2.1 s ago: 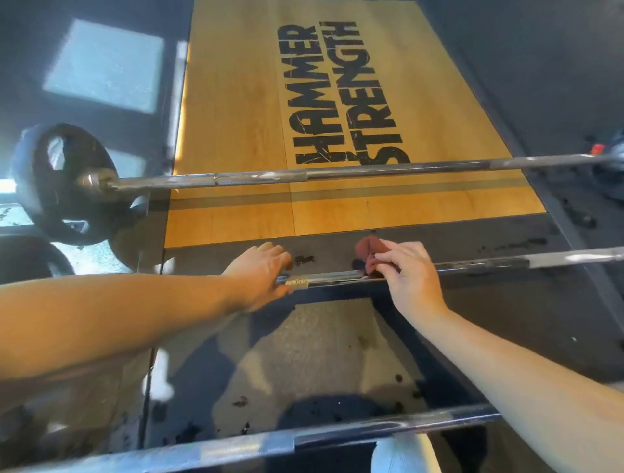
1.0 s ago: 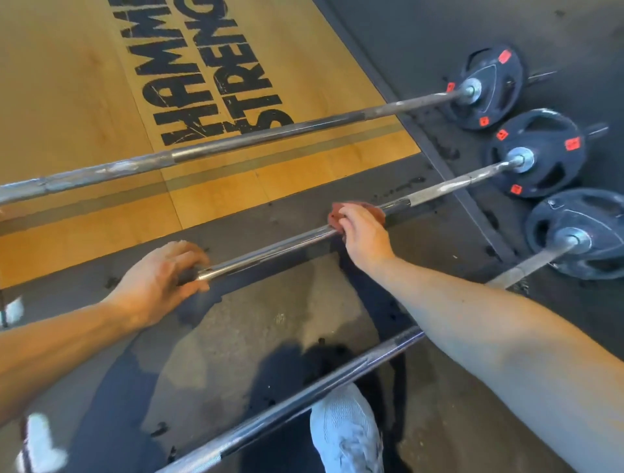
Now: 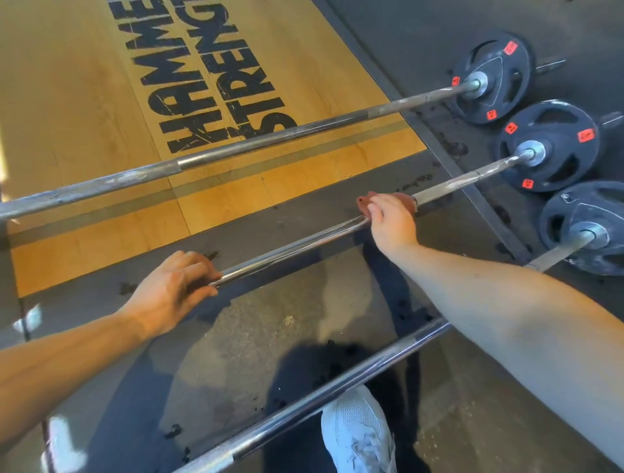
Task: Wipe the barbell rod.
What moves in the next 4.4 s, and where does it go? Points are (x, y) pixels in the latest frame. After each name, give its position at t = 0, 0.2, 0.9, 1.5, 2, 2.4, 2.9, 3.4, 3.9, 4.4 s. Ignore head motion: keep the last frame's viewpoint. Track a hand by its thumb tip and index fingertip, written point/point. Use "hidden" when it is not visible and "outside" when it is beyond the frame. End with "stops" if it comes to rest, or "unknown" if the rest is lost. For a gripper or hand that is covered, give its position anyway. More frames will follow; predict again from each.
reddish-brown cleaning cloth: (386, 203) (359, 213) (329, 227) (287, 244) (241, 265) (379, 211) (331, 231) (320, 234) (266, 261) (306, 242)
left hand: (216, 292)/(216, 282) (210, 295)/(211, 280) (189, 310)/(166, 296) (191, 301)/(178, 294) (194, 299)/(183, 296) (207, 298)/(211, 282) (216, 292)/(224, 280) (209, 296)/(211, 283) (192, 306)/(190, 285) (192, 300)/(191, 291)
right hand: (372, 206)/(368, 202) (342, 220)/(337, 215) (319, 237)/(311, 228) (278, 265)/(269, 241) (236, 289)/(217, 271) (371, 228)/(362, 212) (329, 246)/(314, 232) (309, 253)/(297, 235) (269, 275)/(253, 263) (308, 256)/(299, 238)

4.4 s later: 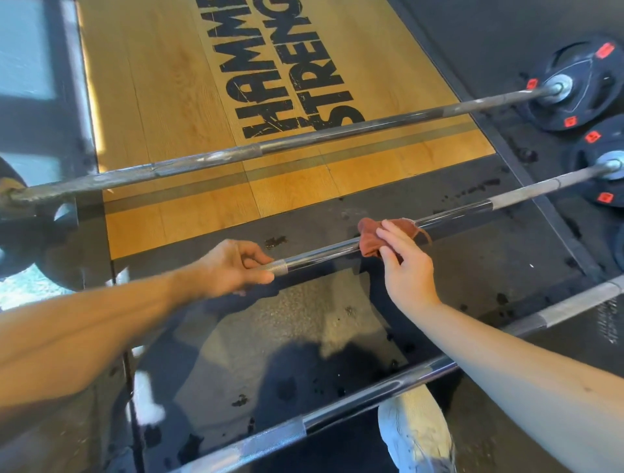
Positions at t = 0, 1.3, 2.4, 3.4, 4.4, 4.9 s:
reddish-brown cleaning cloth: (385, 234) (450, 213) (455, 204) outside (526, 205) (585, 208)
left hand: (272, 278)/(269, 270) (284, 277)/(301, 262) (368, 252)/(360, 223) outside (518, 200)/(519, 178) (580, 207)/(564, 196)
right hand: (385, 248)/(378, 230) (446, 231)/(431, 218) (473, 195)/(459, 182) outside (556, 170)/(529, 172) (600, 195)/(586, 188)

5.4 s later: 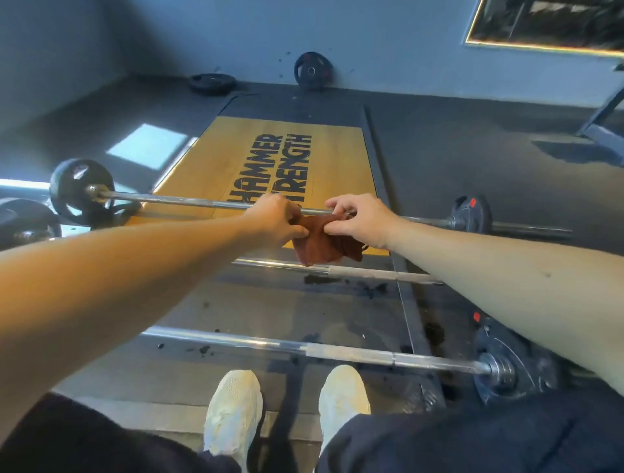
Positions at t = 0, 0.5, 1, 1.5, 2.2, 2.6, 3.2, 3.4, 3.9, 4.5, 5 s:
reddish-brown cleaning cloth: (325, 241) (339, 257) (362, 248) (348, 262) (328, 270) (313, 267) (337, 268) (406, 270) (405, 271) (423, 273) (414, 273)
left hand: (309, 227)/(300, 224) (326, 238)/(324, 233) (325, 263)/(324, 249) (316, 269)/(315, 264) (280, 264)/(282, 258) (273, 263)/(271, 258) (323, 268)/(321, 262) (334, 268)/(334, 265) (332, 270)/(334, 267) (357, 271)/(357, 267) (357, 269)/(357, 267)
right hand: (323, 226)/(330, 226) (332, 245)/(336, 238) (360, 257)/(367, 252) (346, 266)/(345, 256) (334, 277)/(331, 273) (320, 275)/(314, 268) (343, 273)/(339, 270) (410, 273)/(407, 271) (409, 274)/(407, 273) (431, 276)/(426, 273) (414, 279)/(414, 279)

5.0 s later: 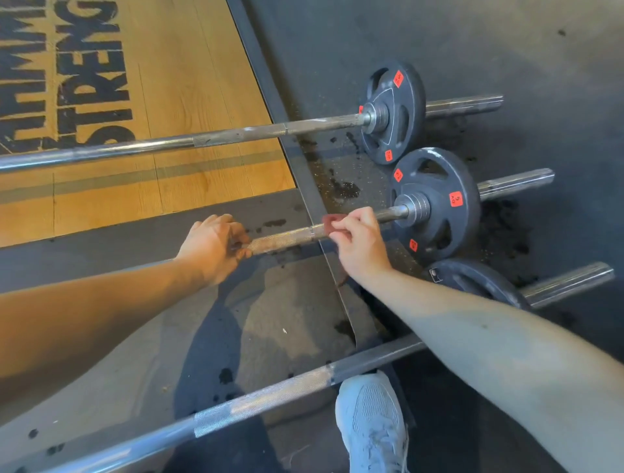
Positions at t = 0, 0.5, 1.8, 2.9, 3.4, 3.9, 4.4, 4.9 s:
reddish-brown cleaning cloth: (335, 225) (347, 242) (354, 219) (209, 258) (279, 242) (277, 247) (283, 248) (258, 253)
left hand: (248, 246)/(248, 239) (247, 247)/(246, 241) (248, 248)/(247, 240) (191, 267)/(183, 263) (190, 266)/(180, 259) (215, 261)/(213, 256) stops
right hand: (336, 233)/(337, 234) (349, 234)/(348, 231) (365, 225)/(358, 225) (225, 263)/(220, 262) (281, 261)/(267, 255) (280, 248)/(277, 244) (286, 250)/(286, 248) (262, 258)/(262, 254)

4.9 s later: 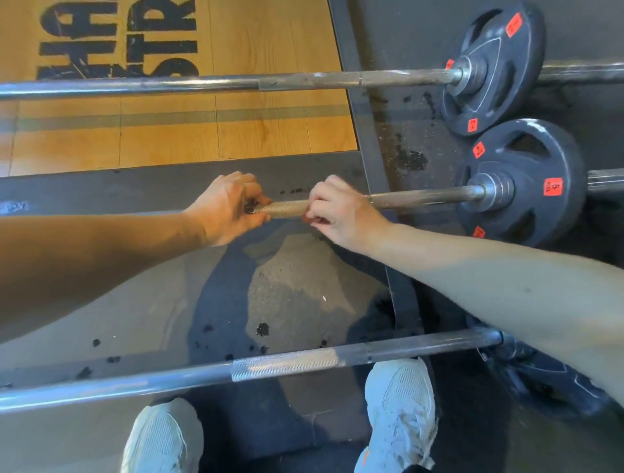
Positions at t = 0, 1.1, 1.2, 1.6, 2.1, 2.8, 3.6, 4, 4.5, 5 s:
reddish-brown cleaning cloth: (312, 216) (318, 211) (364, 206) (371, 198) (384, 198) (413, 219) (399, 225) (396, 230) (410, 233) (418, 227)
left hand: (269, 218)/(265, 209) (276, 213)/(277, 201) (289, 215)/(290, 202) (332, 205)/(330, 200) (327, 205)/(327, 204) (338, 202)/(333, 197) stops
right hand: (315, 222)/(316, 218) (325, 222)/(323, 216) (368, 214)/(365, 207) (371, 201)/(368, 198) (382, 199)/(376, 198) (432, 201)/(434, 199) (428, 208)/(430, 206) (420, 209)/(421, 207) (429, 212)/(431, 209) (432, 200)/(428, 192)

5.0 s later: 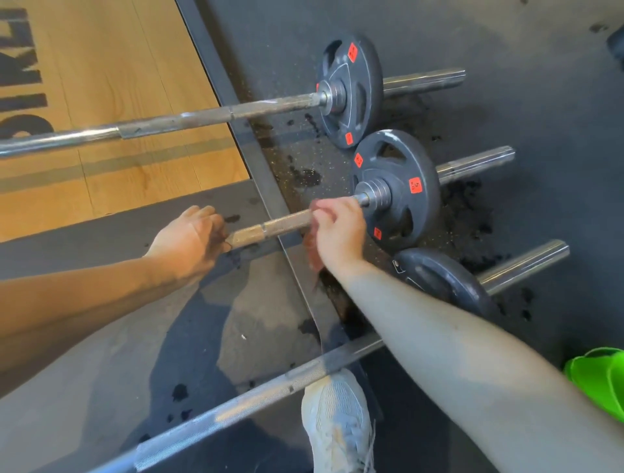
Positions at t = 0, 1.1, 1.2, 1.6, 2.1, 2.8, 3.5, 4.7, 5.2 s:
reddish-brown cleaning cloth: (314, 244) (220, 239) (264, 247) (251, 228) (248, 222) (272, 232) (211, 240) (323, 233) (318, 228)
left hand: (226, 241)/(223, 235) (160, 267)/(152, 262) (148, 274)/(140, 265) (142, 274)/(134, 260) (142, 262)/(134, 251) (141, 279)/(131, 265) (118, 282)/(115, 260) (215, 258)/(204, 246) (216, 257)/(207, 246)
right hand: (320, 216)/(315, 209) (226, 241)/(217, 240) (256, 223)/(248, 223) (248, 239)/(245, 228) (245, 238)/(242, 218) (289, 237)/(265, 218) (214, 262)/(186, 246) (285, 233)/(290, 221) (287, 234)/(279, 204)

